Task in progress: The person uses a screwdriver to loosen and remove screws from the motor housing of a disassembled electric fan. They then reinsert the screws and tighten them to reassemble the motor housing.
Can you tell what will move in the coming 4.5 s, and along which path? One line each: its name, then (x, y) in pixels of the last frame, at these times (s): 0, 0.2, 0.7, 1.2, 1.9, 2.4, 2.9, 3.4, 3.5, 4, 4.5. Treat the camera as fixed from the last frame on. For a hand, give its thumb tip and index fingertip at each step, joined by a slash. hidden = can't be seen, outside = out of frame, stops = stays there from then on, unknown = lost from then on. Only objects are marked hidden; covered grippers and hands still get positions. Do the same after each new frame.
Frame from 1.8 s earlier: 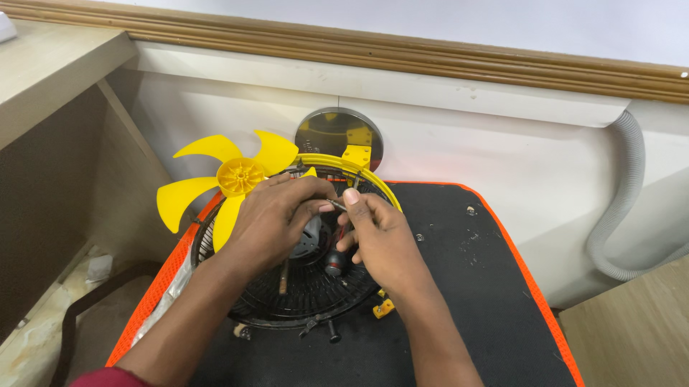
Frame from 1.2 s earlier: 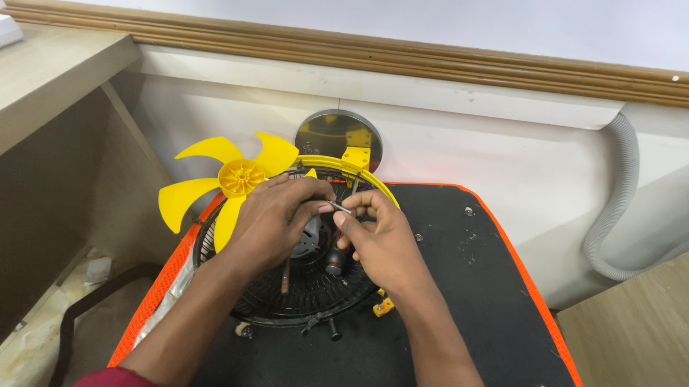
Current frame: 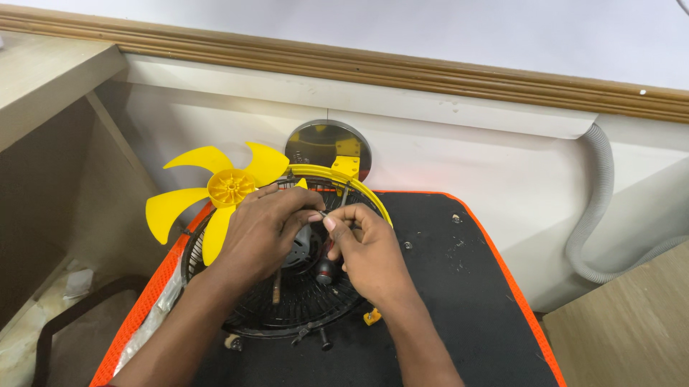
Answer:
silver fan motor: (298, 245) (299, 244) (298, 240) (299, 242) (298, 242) (290, 243) (279, 234) (284, 235) (285, 234) (289, 233) (286, 252)
left hand: (318, 214)/(318, 205) (316, 213)/(316, 206) (311, 213)/(313, 202) (312, 214)/(314, 205) (309, 209)/(313, 206) (306, 200)/(312, 202) (274, 165)/(282, 166) (270, 176)/(277, 182) (274, 177)/(279, 182) (274, 180)/(275, 182) (281, 196)/(281, 200)
right hand: (327, 218)/(326, 227) (328, 218)/(326, 232) (322, 223)/(325, 222) (332, 216)/(325, 236) (356, 208)/(353, 200) (338, 210)/(337, 196) (306, 197)/(303, 197) (318, 201)/(320, 211) (323, 208)/(321, 208) (328, 209)/(317, 202) (327, 215)/(314, 211)

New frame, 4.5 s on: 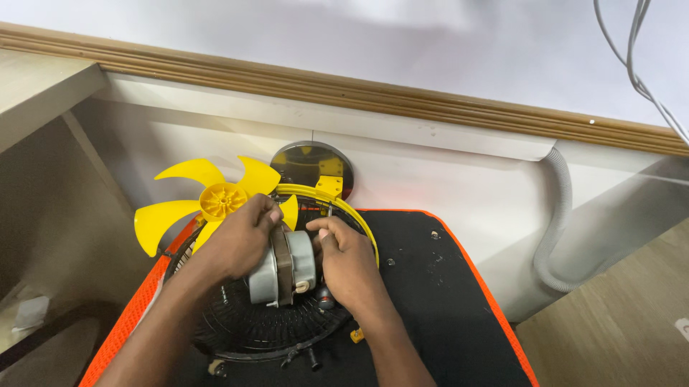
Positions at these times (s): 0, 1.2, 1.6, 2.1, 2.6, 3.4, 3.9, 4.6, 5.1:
silver fan motor: (282, 266) (272, 261) (274, 263) (274, 262) (270, 257) (271, 256) (274, 246) stops
long metal screw: hidden (299, 241) (289, 242) (289, 241) (274, 233) hidden hidden hidden hidden
left hand: (276, 211)/(274, 215) (268, 205)/(276, 208) (267, 208)/(275, 212) (267, 206)/(275, 210) (263, 201)/(270, 205) (230, 212)/(235, 211) (251, 233)/(248, 227) (258, 227)/(257, 222) (256, 230)/(258, 230)
right hand: (323, 230)/(309, 225) (302, 233)/(299, 221) (297, 234)/(299, 231) (297, 234)/(301, 235) (274, 245)/(276, 235) (264, 257)/(274, 224) (274, 252)/(294, 226) (277, 252)/(289, 232) (276, 252)/(288, 231)

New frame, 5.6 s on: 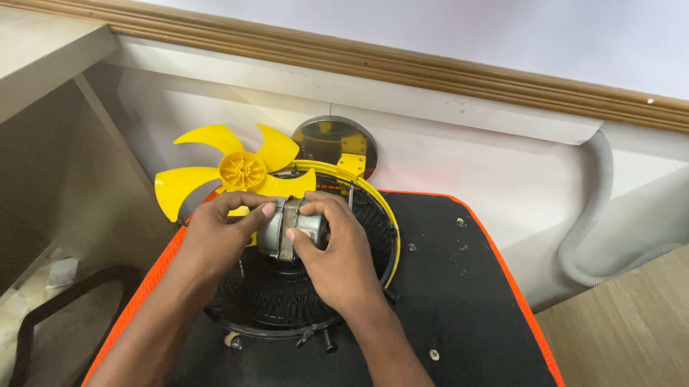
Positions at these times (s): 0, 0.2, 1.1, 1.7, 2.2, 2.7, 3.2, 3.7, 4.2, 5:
red and black screwdriver: (351, 197) (351, 197) (347, 224) (363, 191) (356, 184) (402, 189) (415, 188) (392, 191) (392, 197) (388, 196)
right hand: (290, 233)/(305, 212) (291, 234)/(304, 213) (338, 220)/(357, 209) (361, 207)/(377, 174) (371, 183)/(385, 169) (406, 169)/(452, 146) (443, 173)/(482, 170) (423, 177)/(455, 177) (419, 189)/(456, 186) (413, 197)/(454, 189)

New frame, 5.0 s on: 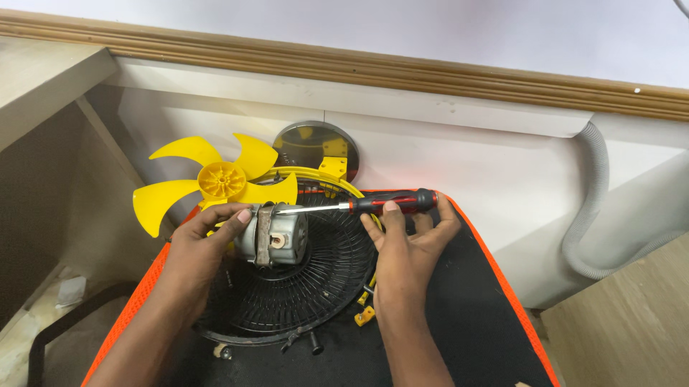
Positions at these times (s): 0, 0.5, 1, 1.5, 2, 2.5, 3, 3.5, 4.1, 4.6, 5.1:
right hand: (390, 204)/(434, 193) (388, 204)/(433, 198) (384, 206)/(435, 191) (385, 204)/(437, 195) (386, 185)/(437, 170) (390, 194)/(440, 182) (392, 202)/(437, 191) (392, 204)/(439, 189) (389, 202)/(441, 182) (390, 204)/(438, 188) (391, 205)/(439, 195)

